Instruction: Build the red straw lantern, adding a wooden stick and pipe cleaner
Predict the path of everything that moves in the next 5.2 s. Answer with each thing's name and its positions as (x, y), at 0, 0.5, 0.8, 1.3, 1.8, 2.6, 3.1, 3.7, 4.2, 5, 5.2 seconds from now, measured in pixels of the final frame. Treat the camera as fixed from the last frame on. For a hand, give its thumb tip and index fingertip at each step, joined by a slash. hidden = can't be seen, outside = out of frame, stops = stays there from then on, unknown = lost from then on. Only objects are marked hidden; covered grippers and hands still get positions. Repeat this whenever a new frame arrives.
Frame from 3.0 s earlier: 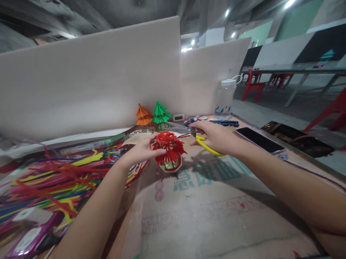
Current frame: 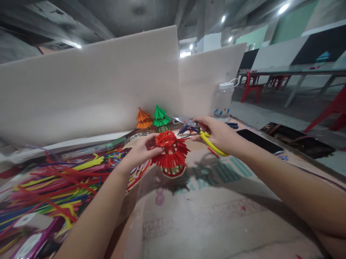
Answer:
scissors with red and yellow handles: (199, 132) (199, 131) (199, 131) (195, 138) (194, 138) (194, 138) (203, 129) (211, 140) stops
left hand: (165, 149)/(165, 138) (164, 152)/(167, 144) (166, 157)/(169, 142) (162, 148)/(162, 138) (163, 145)/(162, 134) (163, 146)/(162, 135) (165, 148)/(164, 139) (166, 146)/(170, 139) (172, 152)/(168, 139) (169, 149)/(171, 140) (161, 155)/(165, 133)
right hand: (190, 138)/(191, 123) (191, 137)/(192, 124) (191, 137)/(192, 125) (186, 145)/(186, 131) (192, 140)/(187, 130) (195, 140)/(188, 133) (200, 132)/(198, 124) (212, 143)/(201, 138) unknown

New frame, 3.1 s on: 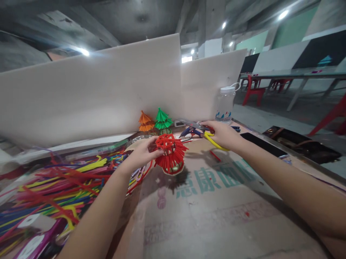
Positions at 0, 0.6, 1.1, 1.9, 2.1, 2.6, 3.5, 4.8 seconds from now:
red straw lantern: (171, 153) (172, 157) (172, 157) (173, 156) (171, 161) (171, 162) (169, 150) (168, 151)
scissors with red and yellow handles: (204, 132) (208, 142) (209, 142) (209, 142) (209, 142) (210, 143) (212, 122) (182, 139)
left hand: (167, 150)/(166, 142) (168, 148)/(171, 142) (174, 155)/(170, 142) (171, 152)/(173, 142) (163, 157)/(167, 136) (170, 160)/(172, 144) (165, 151)/(164, 138) (167, 150)/(167, 139)
right hand: (202, 135)/(200, 127) (214, 146)/(203, 141) unknown

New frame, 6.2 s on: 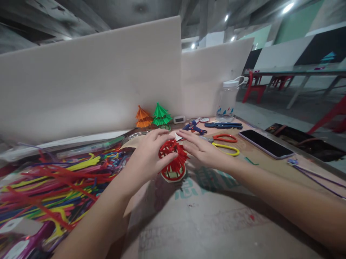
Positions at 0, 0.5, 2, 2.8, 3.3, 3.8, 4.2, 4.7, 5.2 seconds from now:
red straw lantern: (173, 160) (178, 161) (179, 155) (185, 137) (187, 137) (162, 141) (161, 141) (171, 140) (169, 141)
left hand: (176, 153)/(176, 138) (178, 155)/(183, 145) (143, 139)/(145, 144) (174, 154)/(165, 133) (188, 150)/(184, 137) (169, 150)/(164, 142) (166, 151)/(164, 145) (173, 151)/(171, 150) (172, 151)/(171, 147)
right hand: (182, 145)/(174, 134) (183, 147)/(182, 147) (185, 144)/(181, 146) (192, 132)/(188, 125) (198, 138)/(197, 132) (223, 186)/(214, 189) (188, 157)/(197, 165) (192, 150)/(192, 153) (186, 144)/(186, 138)

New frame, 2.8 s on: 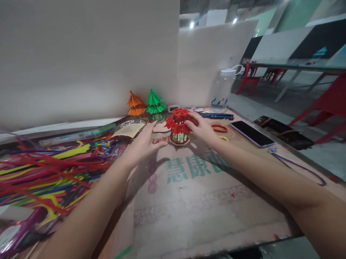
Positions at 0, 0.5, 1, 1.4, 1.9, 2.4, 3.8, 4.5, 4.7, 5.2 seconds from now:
red straw lantern: (180, 127) (181, 126) (157, 130) (156, 130) (165, 129) (163, 130) hidden (168, 132) stops
left hand: (168, 142)/(159, 122) (182, 139)/(178, 126) (163, 139)/(158, 131) (160, 139)/(157, 134) (167, 140)/(165, 139) (166, 140)/(165, 136) unknown
right hand: (186, 122)/(183, 115) (192, 128)/(191, 121) (212, 171)/(204, 174) (181, 146)/(190, 153) (185, 139)/(185, 142) (179, 134)/(180, 128) (208, 147)/(214, 148) (195, 137)/(197, 138) (192, 140)/(196, 138) (192, 138)/(195, 139)

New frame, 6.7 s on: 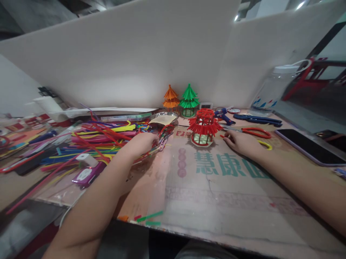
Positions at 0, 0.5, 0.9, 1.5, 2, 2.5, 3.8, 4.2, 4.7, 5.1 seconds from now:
blue utility knife: (257, 119) (257, 119) (257, 119) (257, 119) (257, 119) (250, 117) (257, 124) (255, 128) stops
long wooden stick with red strip: hidden (162, 151) (167, 123) (200, 106) (206, 99) (179, 118) hidden hidden hidden hidden
short wooden stick: hidden hidden hidden hidden hidden hidden hidden (253, 116) (250, 118) (243, 124)
left hand: (153, 144)/(158, 146) (159, 154)/(156, 156) (176, 115)/(170, 116) (202, 76)/(203, 85) (227, 89)/(220, 104) (176, 124)/(171, 127) unknown
right hand: (224, 138)/(226, 138) (225, 138)/(225, 139) (231, 121)/(231, 128) (211, 137)/(217, 150) (215, 133)/(222, 147) (256, 114)/(251, 115) (256, 128)/(258, 126) (261, 119)/(263, 116) (252, 123)/(253, 120) (252, 119)/(255, 115)

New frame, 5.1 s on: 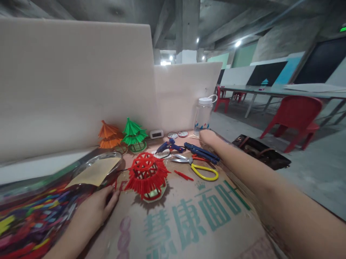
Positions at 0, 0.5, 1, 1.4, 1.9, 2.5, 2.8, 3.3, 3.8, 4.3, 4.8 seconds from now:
long wooden stick with red strip: hidden (83, 231) (83, 231) (83, 231) (94, 226) (77, 198) hidden hidden hidden hidden hidden
short wooden stick: (192, 146) (183, 165) (166, 201) (163, 199) (162, 197) (159, 200) (161, 204) (159, 207) (158, 203) (158, 205) (158, 208)
left hand: (119, 191)/(117, 196) (85, 192)/(87, 198) (82, 208)/(86, 206) (95, 205)/(94, 206) (79, 240)/(80, 231) (64, 209)/(68, 209) (59, 214)/(71, 210) (35, 256)/(53, 244) (75, 222)/(80, 220) (80, 183)/(87, 170) (86, 173)/(96, 167)
right hand: (198, 140)/(199, 135) (198, 159)/(197, 161) (166, 204)/(169, 209) (166, 203)/(168, 208) (166, 203)/(164, 205) (165, 206)/(165, 208) (164, 207)/(165, 206) (162, 210)/(164, 207) (164, 208)/(164, 209) (164, 210)/(165, 211) (164, 209)/(164, 213)

